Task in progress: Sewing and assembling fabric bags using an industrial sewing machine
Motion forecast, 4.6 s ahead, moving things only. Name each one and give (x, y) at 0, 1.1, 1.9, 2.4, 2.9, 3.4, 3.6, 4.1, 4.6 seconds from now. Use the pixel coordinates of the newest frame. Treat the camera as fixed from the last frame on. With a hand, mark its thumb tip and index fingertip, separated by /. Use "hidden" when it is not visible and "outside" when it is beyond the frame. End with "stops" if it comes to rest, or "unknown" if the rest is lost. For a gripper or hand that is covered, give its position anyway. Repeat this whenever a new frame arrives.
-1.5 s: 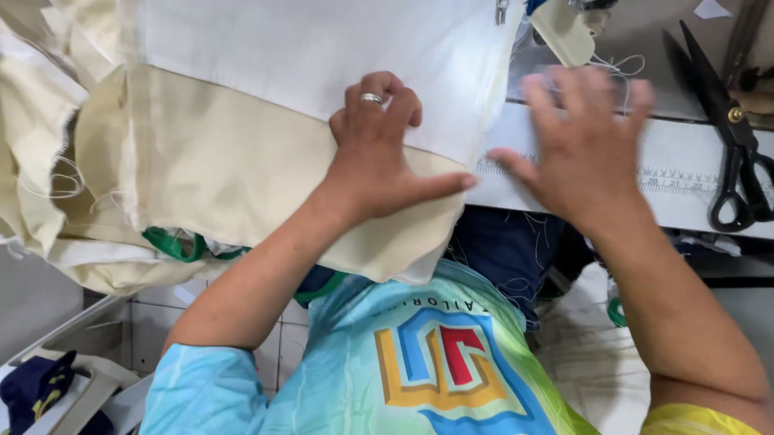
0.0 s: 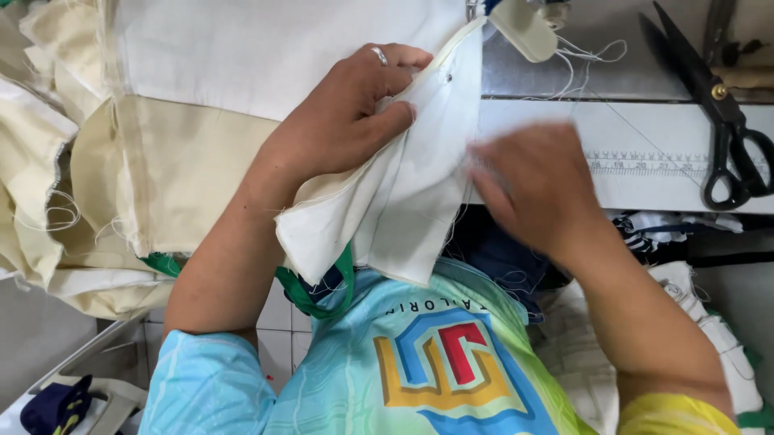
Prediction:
cream and white bag with green handles: (290, 115) (287, 119) (282, 95) (274, 94) (284, 94) (289, 100) (291, 101) (291, 94) (293, 92)
left hand: (402, 108)/(388, 129) (449, 142)/(448, 140) (412, 99)/(393, 104) (408, 110)/(389, 113) (417, 147)/(400, 158) (450, 164)/(451, 160) (453, 158)/(454, 152) (445, 138)/(430, 135) (418, 194)/(434, 177)
right hand: (458, 186)/(464, 161) (456, 174)/(446, 160) (463, 145)/(465, 125) (488, 62)/(488, 69) (456, 158)/(468, 132) (447, 181)/(450, 177) (453, 176)/(453, 174) (448, 172)/(446, 170) (439, 211)/(437, 199)

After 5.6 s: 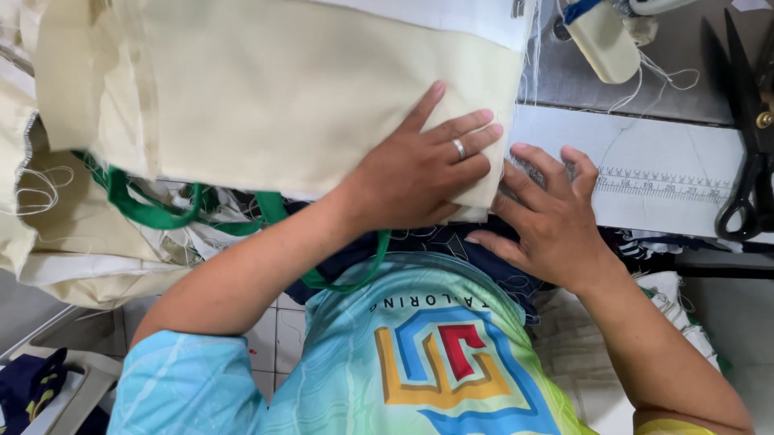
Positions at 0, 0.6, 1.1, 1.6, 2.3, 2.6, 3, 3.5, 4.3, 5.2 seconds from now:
cream and white bag with green handles: (321, 73) (340, 83) (334, 81) (342, 77) (324, 52) (311, 41) (321, 46) (317, 53) (286, 23) outside
left hand: (457, 201)/(476, 168) (454, 149)/(460, 138) (458, 155)/(459, 145) (468, 181)/(465, 176) (462, 178)/(475, 171) (469, 153)/(472, 145) (474, 132)/(477, 132) (481, 127)/(477, 138) (459, 114)/(478, 106) (459, 10)/(491, 17)
right hand: (466, 233)/(482, 190) (511, 171)/(524, 123) (523, 99)/(514, 104) (473, 221)/(490, 208) (475, 215)/(491, 196) (478, 203)/(491, 165) (484, 189)/(493, 156) (517, 160)/(524, 120) (502, 133)/(505, 101) unknown

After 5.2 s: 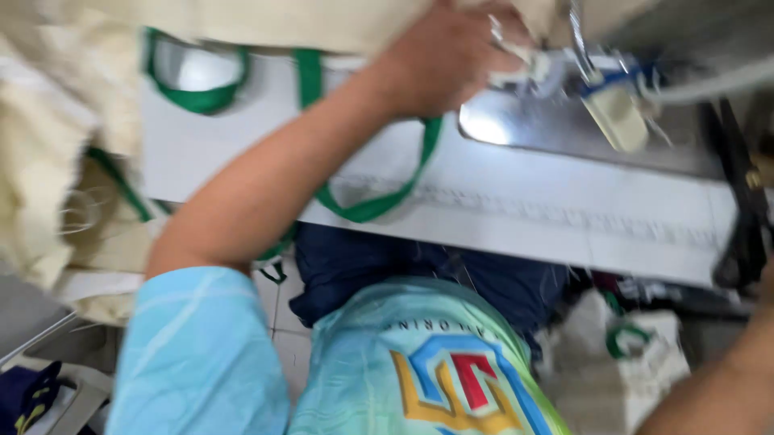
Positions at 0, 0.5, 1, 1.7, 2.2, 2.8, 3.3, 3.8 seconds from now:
cream and white bag with green handles: (314, 22) outside outside outside outside outside stops
white and cream bag with green strap stripes: (42, 157) (42, 157) (42, 157) (42, 157) (42, 157) (42, 157) outside outside
left hand: (488, 71)/(518, 79) (470, 318)/(493, 272) outside (418, 352)/(414, 308) unknown

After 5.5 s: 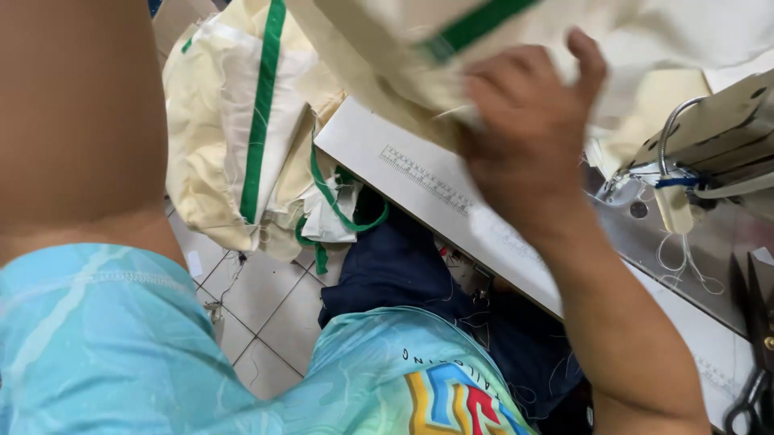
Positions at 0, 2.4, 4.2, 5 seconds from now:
white and cream bag with green strap stripes: (460, 54) (482, 29) (467, 151) (468, 140)
left hand: (301, 38)/(294, 48) (392, 74)/(386, 80) (269, 71)/outside (467, 192)/(495, 142)

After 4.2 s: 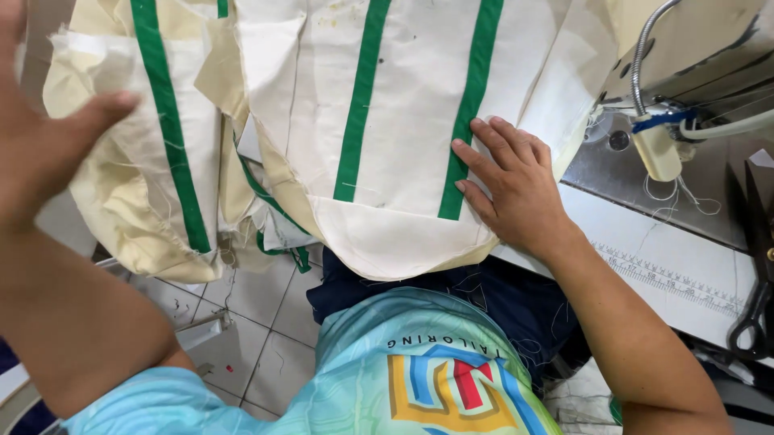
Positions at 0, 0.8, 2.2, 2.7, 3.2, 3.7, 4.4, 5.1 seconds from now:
white and cream bag with green strap stripes: (411, 121) (409, 105) (372, 61) (370, 50) (390, 61) (392, 67) (399, 66) (403, 70)
left hand: (130, 92)/(8, 4) (425, 166)/(443, 97) (397, 161)/(397, 100) (395, 163)/(393, 102) (410, 177)/(413, 117) (354, 91)/(319, 29) (334, 87)/(309, 23) (347, 97)/(312, 30)
right hand: (461, 184)/(455, 146) (449, 161)/(452, 127) (436, 133)/(444, 122) (433, 133)/(439, 122) (432, 142)/(449, 92) (435, 156)/(451, 98) (439, 160)/(463, 107) (441, 162)/(463, 107)

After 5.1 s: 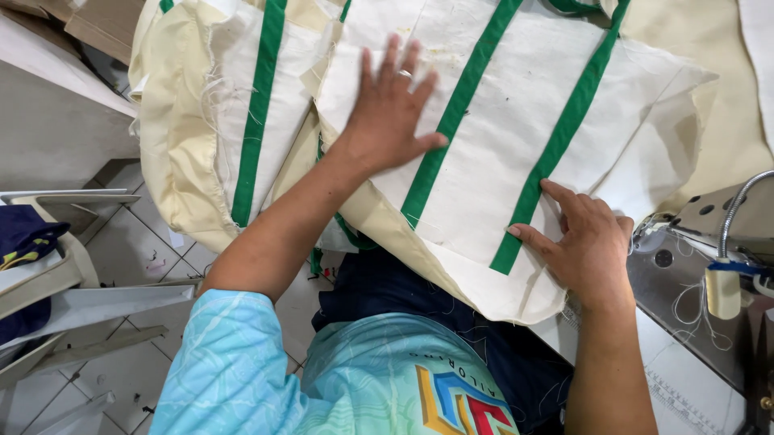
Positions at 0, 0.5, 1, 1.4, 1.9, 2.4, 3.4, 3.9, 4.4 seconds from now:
white and cream bag with green strap stripes: (508, 139) (501, 138) (499, 137) (507, 138) (501, 143) (494, 161) (496, 152) (490, 159) (493, 153)
left hand: (449, 143)/(438, 74) (557, 269)/(572, 213) (696, 413)/(739, 406) (533, 220)/(552, 166) (532, 226)/(543, 157) (514, 251)/(528, 178) (524, 219)/(529, 171) stops
right hand: (512, 229)/(543, 186) (513, 226)/(547, 185) (517, 231)/(545, 189) (517, 231)/(550, 187) (513, 249)/(548, 187) (493, 276)/(530, 216) (500, 263)/(536, 203) (501, 267)/(535, 205) (498, 273)/(536, 206)

